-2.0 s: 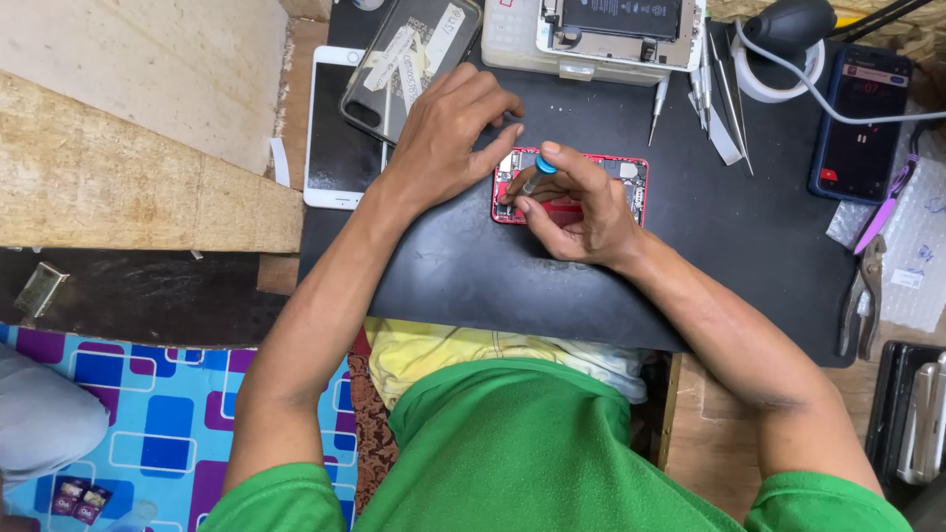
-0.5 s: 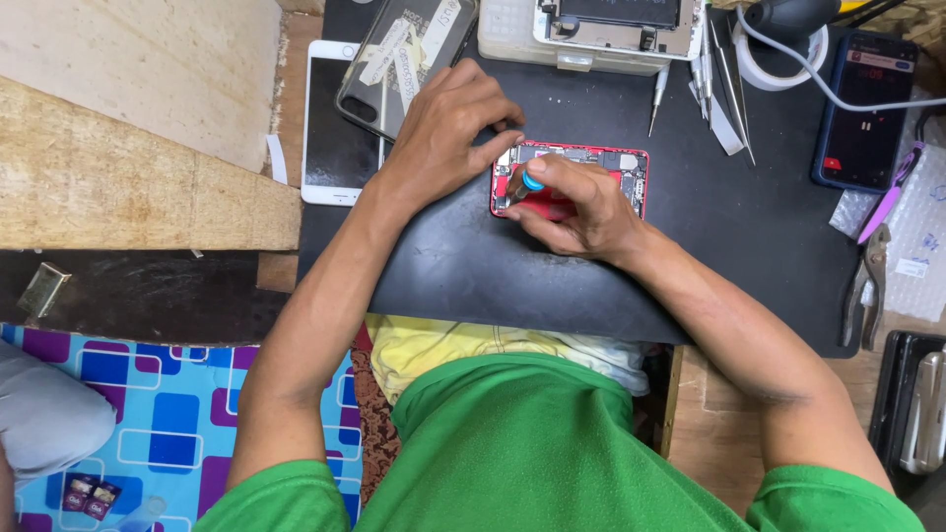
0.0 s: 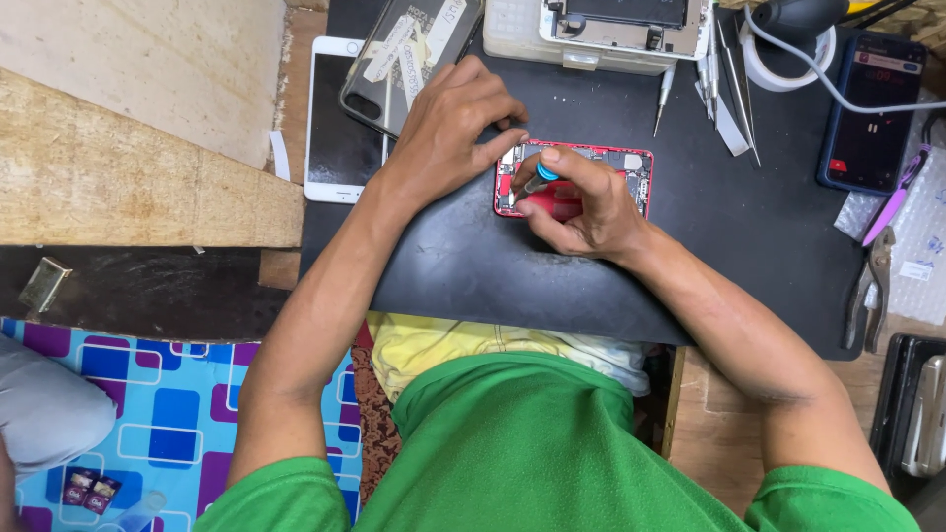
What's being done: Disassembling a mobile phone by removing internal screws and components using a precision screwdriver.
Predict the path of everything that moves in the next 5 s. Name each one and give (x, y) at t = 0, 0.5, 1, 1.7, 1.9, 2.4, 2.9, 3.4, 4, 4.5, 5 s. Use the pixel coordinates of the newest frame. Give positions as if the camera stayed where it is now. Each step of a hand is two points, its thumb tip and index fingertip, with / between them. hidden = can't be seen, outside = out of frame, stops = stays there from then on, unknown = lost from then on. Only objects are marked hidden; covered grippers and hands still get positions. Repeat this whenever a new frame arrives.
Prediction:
blue-capped precision screwdriver: (534, 183) (537, 174) (592, 109) (614, 90) (616, 90) (615, 89) (611, 91) (606, 93) (610, 95) (537, 181) (534, 184)
left hand: (530, 132)/(517, 123) (529, 131)/(518, 120) (524, 103)/(526, 107) (538, 139)/(533, 137) (487, 83)/(484, 80) (475, 86)/(482, 76) (471, 84)/(477, 76) (476, 83)/(474, 76) (471, 74)/(472, 65) (473, 67)/(474, 58) (478, 71)/(482, 61)
right hand: (522, 203)/(549, 156) (520, 196)/(555, 150) (554, 138)/(644, 60) (582, 101)/(689, 40) (582, 103)/(688, 39) (577, 106)/(678, 39) (574, 108)/(673, 42) (569, 111)/(664, 41) (584, 110)/(671, 35) (521, 196)/(514, 190) (526, 197)/(515, 183)

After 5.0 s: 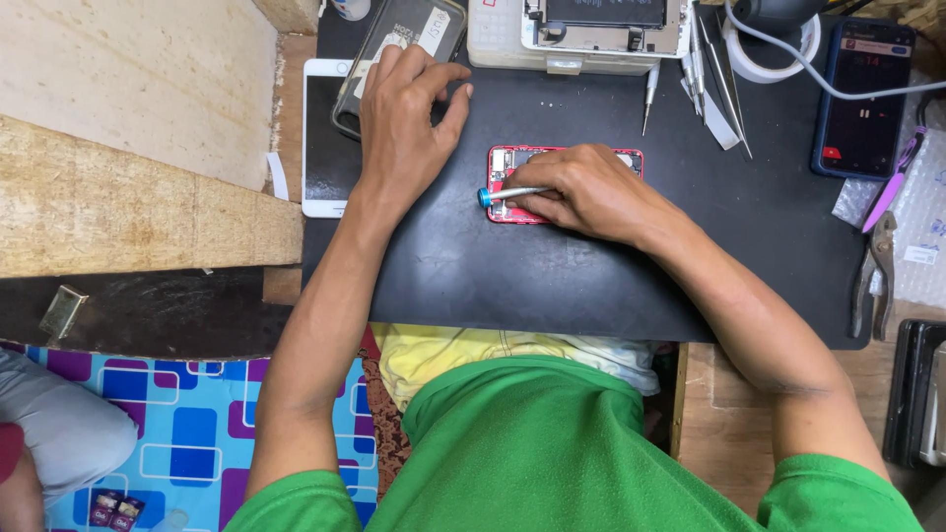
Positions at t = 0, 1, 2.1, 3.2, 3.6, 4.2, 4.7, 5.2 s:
blue-capped precision screwdriver: (525, 191) (566, 122) (575, 134) (573, 134) (564, 115) (723, 40) (699, 76) (672, 87)
left hand: (463, 85)/(466, 75) (519, 128)/(518, 121) (452, 93)/(438, 109) (460, 97)/(455, 98) (489, 113)/(477, 120) (503, 123)/(491, 126) (507, 126)/(498, 126) (509, 129)/(500, 126)
right hand: (517, 203)/(506, 190) (539, 128)/(540, 119) (553, 128)/(547, 121) (546, 129)/(545, 127) (572, 125)/(553, 117) (719, 9)/(732, 28) (680, 77)/(708, 53) (682, 56)/(695, 55)

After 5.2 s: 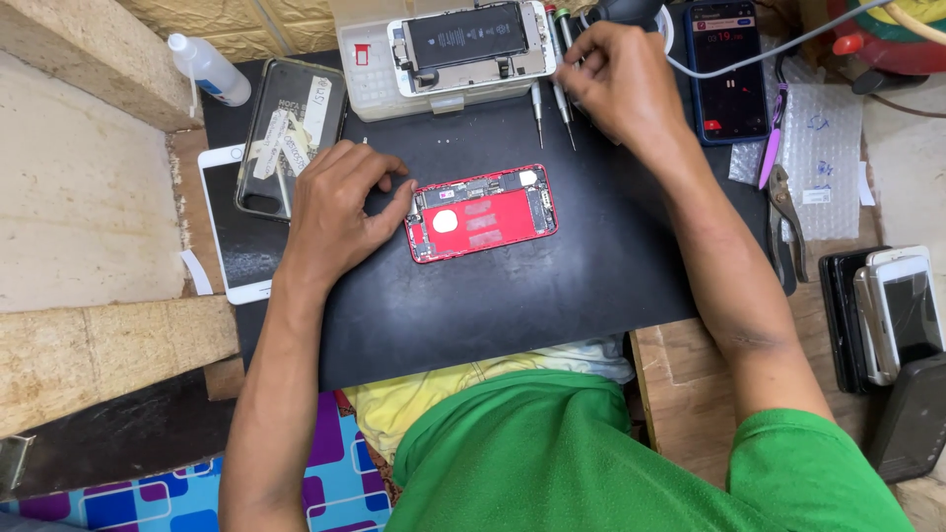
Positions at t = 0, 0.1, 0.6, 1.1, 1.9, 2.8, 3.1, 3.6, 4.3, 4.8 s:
green-capped precision screwdriver: (568, 37) (568, 37) (566, 44) (582, 40) (429, 218) (430, 230) (426, 243) stops
left hand: (409, 178)/(399, 178) (411, 178)/(400, 180) (412, 180)/(403, 182) (411, 180)/(399, 183) (414, 194)/(407, 193) (413, 192)/(406, 196) (418, 194)/(407, 197) (297, 130)/(303, 136) (361, 153)/(361, 158) (366, 154)/(364, 158)
right hand: (557, 71)/(568, 68) (583, 61)/(583, 61) (571, 69)/(585, 56) (593, 64)/(597, 49) (436, 237)/(432, 183) (441, 247)/(433, 204) (435, 254)/(428, 227) (433, 252)/(425, 225) (435, 248)/(430, 214) (435, 247)/(423, 220)

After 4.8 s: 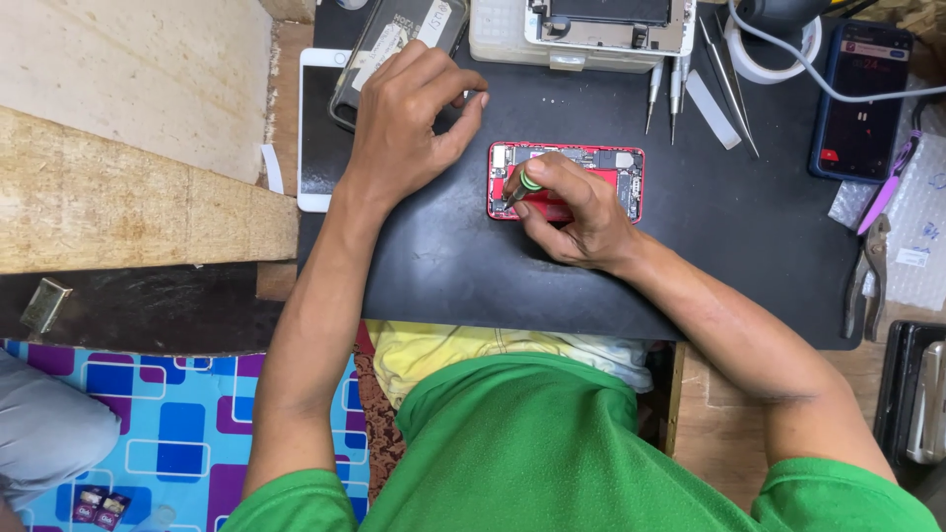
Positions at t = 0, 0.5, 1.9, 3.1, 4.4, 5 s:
green-capped precision screwdriver: (519, 188) (517, 190) (526, 189) (530, 181) (603, 118) (597, 121)
left hand: (481, 87)/(479, 90) (483, 88)/(480, 91) (483, 90)/(481, 93) (483, 92)/(482, 96) (454, 107)/(452, 101) (451, 110)/(463, 100)
right hand: (519, 203)/(531, 169) (516, 208)/(529, 174) (522, 204)/(543, 169) (509, 207)/(547, 152) (569, 134)/(658, 77) (565, 139)/(651, 78)

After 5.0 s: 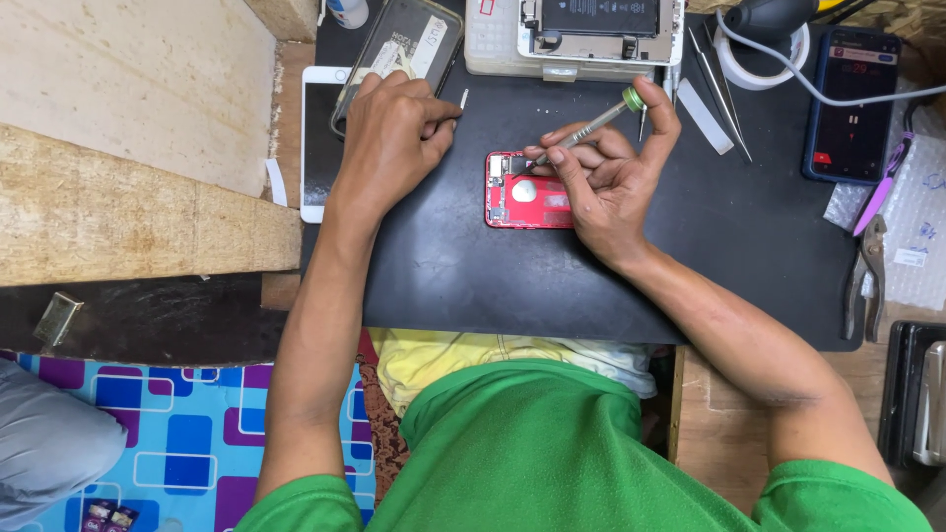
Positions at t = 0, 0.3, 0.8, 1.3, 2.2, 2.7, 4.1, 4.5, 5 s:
green-capped precision screwdriver: (587, 130) (589, 129) (647, 95) (765, 29) (704, 39) (698, 62) stops
red-capped precision screwdriver: (685, 62) (685, 62) (685, 62) (685, 62) (685, 62) (685, 62) (598, 79) (534, 127) (523, 174)
left hand: (447, 122)/(459, 113) (444, 119)/(450, 105) (459, 108)/(460, 108) (466, 91)/(465, 98) (475, 99)/(473, 104) (479, 102)/(476, 110) (497, 145)/(498, 144) (498, 159)/(491, 150) (489, 157)/(478, 156)
right hand: (558, 148)/(638, 88) (558, 148)/(638, 88) (619, 100)/(723, 40) (735, 58)/(758, 45) (682, 68)/(687, 69) (676, 66)/(688, 75) (577, 140)/(583, 113) (525, 182)/(557, 53) (511, 196)/(530, 138)

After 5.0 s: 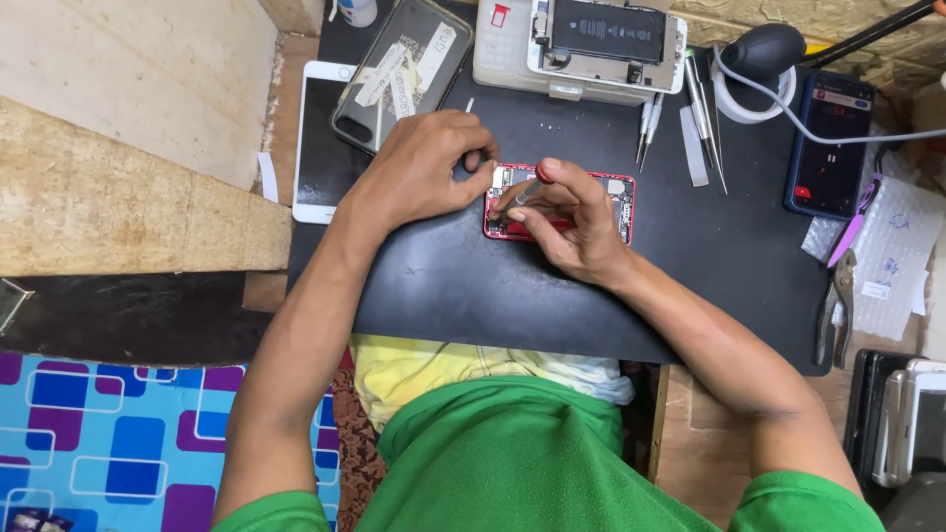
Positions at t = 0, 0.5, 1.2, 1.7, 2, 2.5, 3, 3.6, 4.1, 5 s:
red-capped precision screwdriver: (528, 191) (521, 195) (524, 204) (519, 203) (519, 208) (523, 202) (527, 193) (543, 178) (584, 145) (579, 148)
left hand: (495, 171)/(484, 169) (493, 170)/(484, 172) (495, 169)/(481, 171) (493, 170)/(481, 172) (491, 169)/(484, 173) (439, 77)/(454, 77) (453, 88)/(465, 85) (484, 151)/(494, 157) (508, 200)/(510, 200) (447, 130)/(455, 124)
right hand: (515, 211)/(542, 156) (510, 217)/(530, 167) (507, 223)/(533, 186) (507, 221)/(533, 175) (506, 229)/(531, 182) (501, 231)/(543, 182) (509, 223)/(548, 169) (517, 209)/(575, 141) (546, 170)/(640, 103) (547, 170)/(635, 103)

